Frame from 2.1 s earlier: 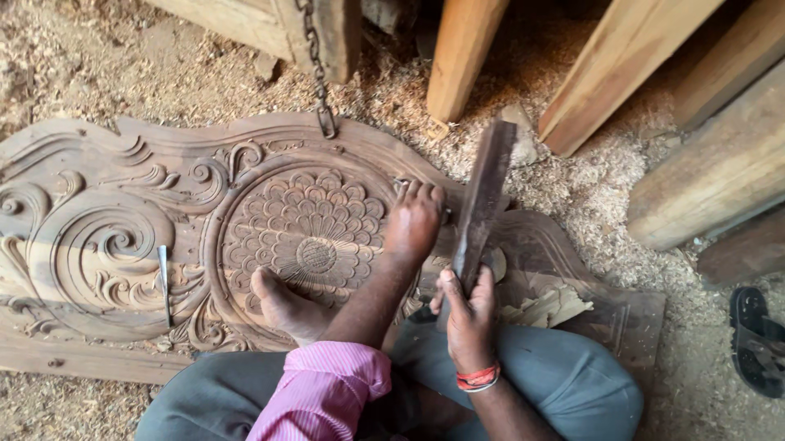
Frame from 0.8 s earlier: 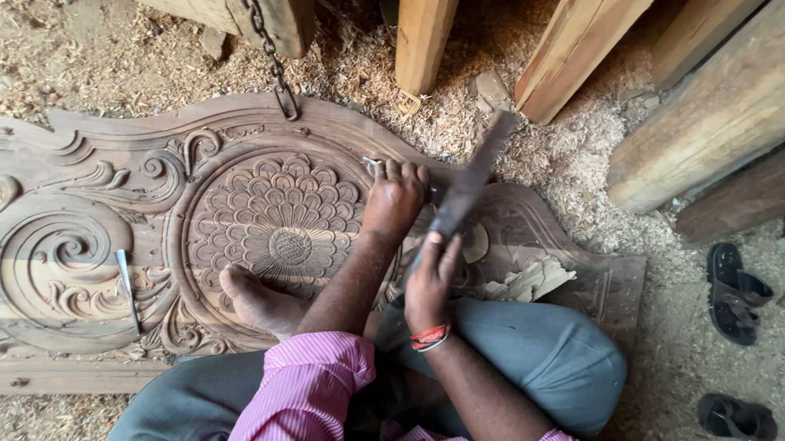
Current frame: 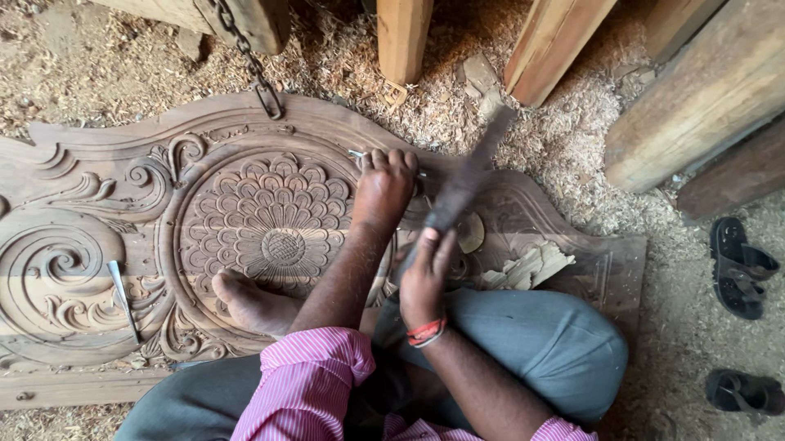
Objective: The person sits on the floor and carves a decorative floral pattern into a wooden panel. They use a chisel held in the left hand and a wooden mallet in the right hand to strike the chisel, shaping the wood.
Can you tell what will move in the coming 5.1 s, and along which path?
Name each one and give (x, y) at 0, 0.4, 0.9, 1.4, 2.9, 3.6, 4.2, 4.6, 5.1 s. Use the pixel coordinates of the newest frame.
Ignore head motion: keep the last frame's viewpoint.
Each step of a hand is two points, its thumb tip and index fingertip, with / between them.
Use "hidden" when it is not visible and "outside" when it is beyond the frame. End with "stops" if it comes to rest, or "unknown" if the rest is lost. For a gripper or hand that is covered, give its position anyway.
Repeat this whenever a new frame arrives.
dark wooden mallet stick: (459, 194) (464, 198) (474, 205) (432, 188) (427, 186) (433, 186) (458, 182) (466, 185) (452, 189)
thin metal carving chisel: (385, 163) (387, 162) (385, 162) (381, 159) (378, 157) (381, 150) (380, 145) stops
left hand: (402, 170)/(395, 162) (399, 169)/(394, 161) (401, 170)/(396, 158) (393, 175)/(402, 156) (396, 167)/(393, 148) (389, 164)/(392, 142) (389, 162)/(387, 139) stops
right hand: (431, 231)/(443, 220) (431, 234)/(442, 221) (431, 236)/(443, 223) (413, 231)/(429, 217) (408, 236)/(425, 220) (420, 235)/(442, 222) (427, 231)/(436, 221) (426, 227)/(428, 219) (425, 221)/(430, 209)

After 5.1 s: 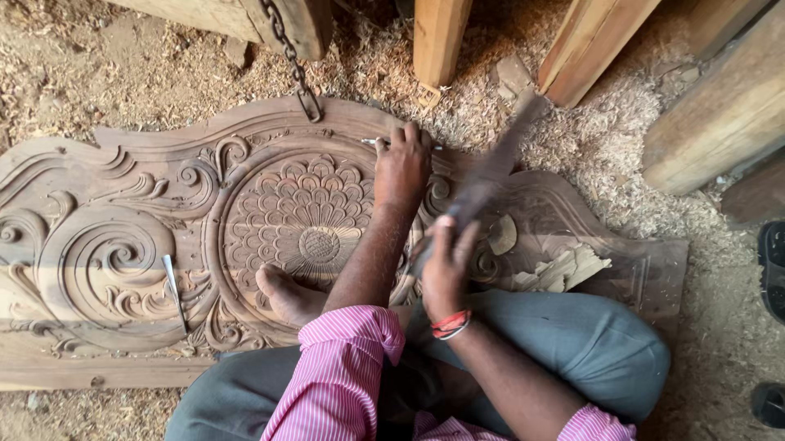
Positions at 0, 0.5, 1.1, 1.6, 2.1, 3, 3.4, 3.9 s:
dark wooden mallet stick: (480, 187) (449, 174) (467, 181) (448, 172) (474, 171) (483, 174) (488, 178) (427, 176)
thin metal carving chisel: (401, 145) (399, 143) (402, 140) (397, 140) (397, 139) (396, 136) (396, 135) (368, 135)
left hand: (415, 155)/(413, 137) (414, 148)/(411, 132) (408, 149)/(410, 128) (410, 147)/(407, 129) (410, 145)/(406, 127) (409, 143)/(404, 127) (409, 145)/(403, 126) (391, 146)/(385, 123)
right hand: (451, 218)/(457, 207) (436, 219)/(438, 204) (444, 223)/(456, 206) (433, 224)/(441, 206) (447, 219)/(451, 204) (450, 214)/(448, 204) (451, 213)/(447, 203) (423, 217)/(424, 202)

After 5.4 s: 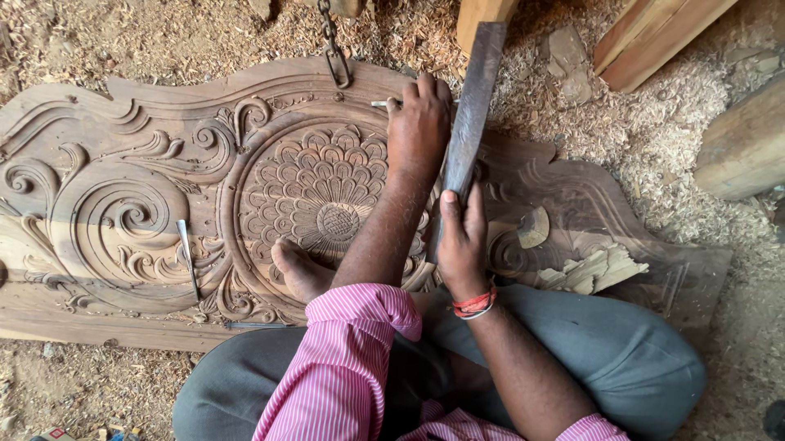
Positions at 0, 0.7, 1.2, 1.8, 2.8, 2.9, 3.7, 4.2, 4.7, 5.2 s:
dark wooden mallet stick: (466, 137) (514, 129) (444, 185) (436, 178) (467, 178) (492, 182) (505, 161) (498, 149) (520, 73) (504, 138)
thin metal carving chisel: (412, 105) (420, 94) (278, 176) (195, 174) (399, 155) (421, 150) (411, 108) (406, 111) (415, 113) (418, 111)
left hand: (437, 110)/(428, 92) (433, 103)/(430, 83) (275, 162)/(268, 162) (195, 169)/(199, 162) (409, 144)/(405, 128) (428, 152)/(421, 137) (431, 115)/(428, 107) (427, 116)/(424, 95) (429, 124)/(428, 106) (431, 120)/(428, 104)
right hand: (453, 196)/(453, 176) (480, 187)/(483, 170) (418, 231)/(430, 213) (414, 230)/(426, 223) (441, 224)/(444, 220) (455, 219)/(457, 214) (463, 206)/(467, 206) (468, 202)/(459, 199) (474, 173)/(498, 145) (452, 188)/(492, 156)

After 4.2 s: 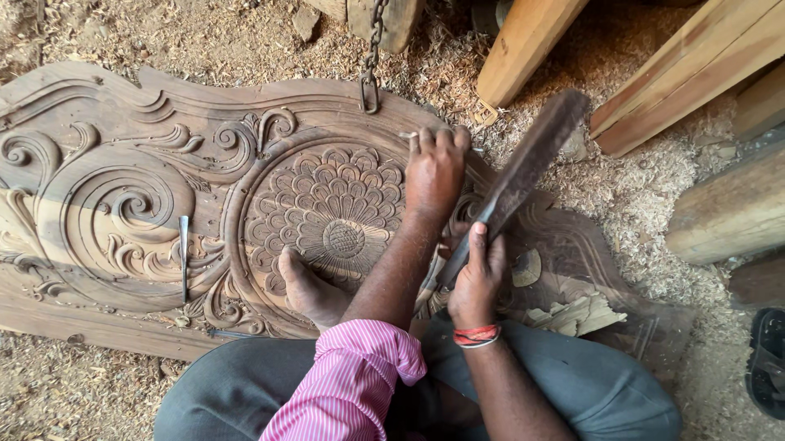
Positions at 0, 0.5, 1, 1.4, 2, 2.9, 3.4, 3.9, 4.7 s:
dark wooden mallet stick: (515, 184) (549, 124) (522, 175) (536, 163) (501, 161) (535, 162) (491, 151) (522, 156) (537, 152)
left hand: (449, 148)/(451, 129) (448, 155)/(451, 139) (451, 152)/(452, 138) (442, 145)/(447, 134) (441, 141)/(440, 130) (452, 147)/(451, 136) (444, 137)/(446, 122) (444, 140)/(444, 127) (442, 131)/(440, 124)
right hand: (483, 225)/(472, 223) (499, 198)/(518, 180) (472, 211)/(509, 189) (490, 208)/(546, 188) (481, 207)/(526, 185) (495, 204)/(546, 184) (472, 204)/(504, 177) (483, 207)/(524, 184) (490, 206)/(530, 188)

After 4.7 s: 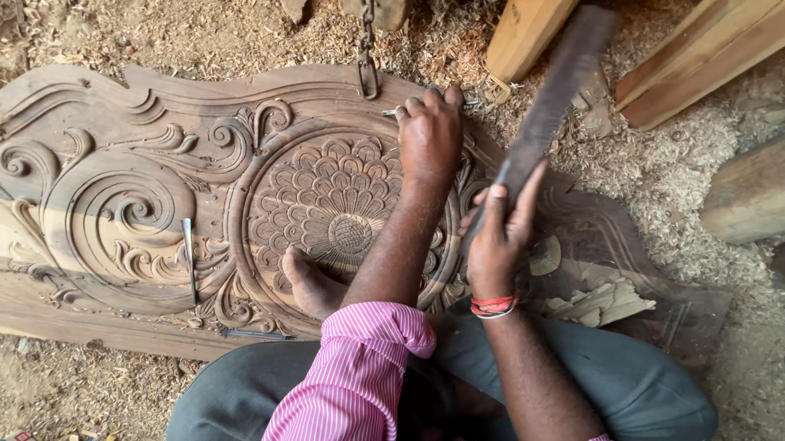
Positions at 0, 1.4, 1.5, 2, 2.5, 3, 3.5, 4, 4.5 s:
dark wooden mallet stick: (540, 129) (500, 122) (482, 125) (466, 174) (425, 186) (186, 123) (38, 134) outside (111, 106)
thin metal carving chisel: (427, 108) (420, 102) (416, 105) (222, 149) (237, 153) (220, 129) (227, 115) (222, 118) (245, 115)
left hand: (436, 111)/(433, 104) (425, 110)/(424, 97) (427, 108)/(423, 92) (232, 136)/(216, 126) (238, 142)/(236, 140) (227, 127)/(205, 128) (233, 118)/(211, 116) (233, 114)/(218, 114) (247, 112)/(227, 110)
right hand: (489, 192)/(534, 168) (473, 187)/(508, 148) (468, 187)/(501, 146) (449, 224)/(483, 179) (421, 230)/(448, 188) (257, 233)/(278, 167) (63, 97)/(1, 102) (53, 87)/outside (115, 92)/(116, 81)

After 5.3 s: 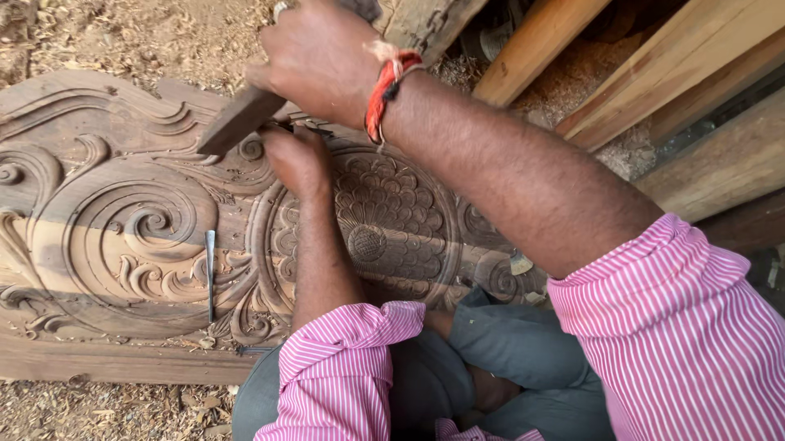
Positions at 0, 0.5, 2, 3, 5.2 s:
dark wooden mallet stick: (264, 98) (242, 91) (247, 82) (284, 92) (300, 94)
thin metal carving chisel: (292, 125) (288, 126) (298, 122) (310, 121) (322, 122)
left hand: (295, 127)/(273, 121) (295, 127)/(279, 125) (304, 124)/(286, 122) (312, 120)/(298, 116) (324, 121)/(307, 114)
right hand: (294, 83)/(293, 74) (281, 66)/(259, 60) (283, 63)/(247, 49) (314, 81)/(296, 72) (324, 83)/(316, 68)

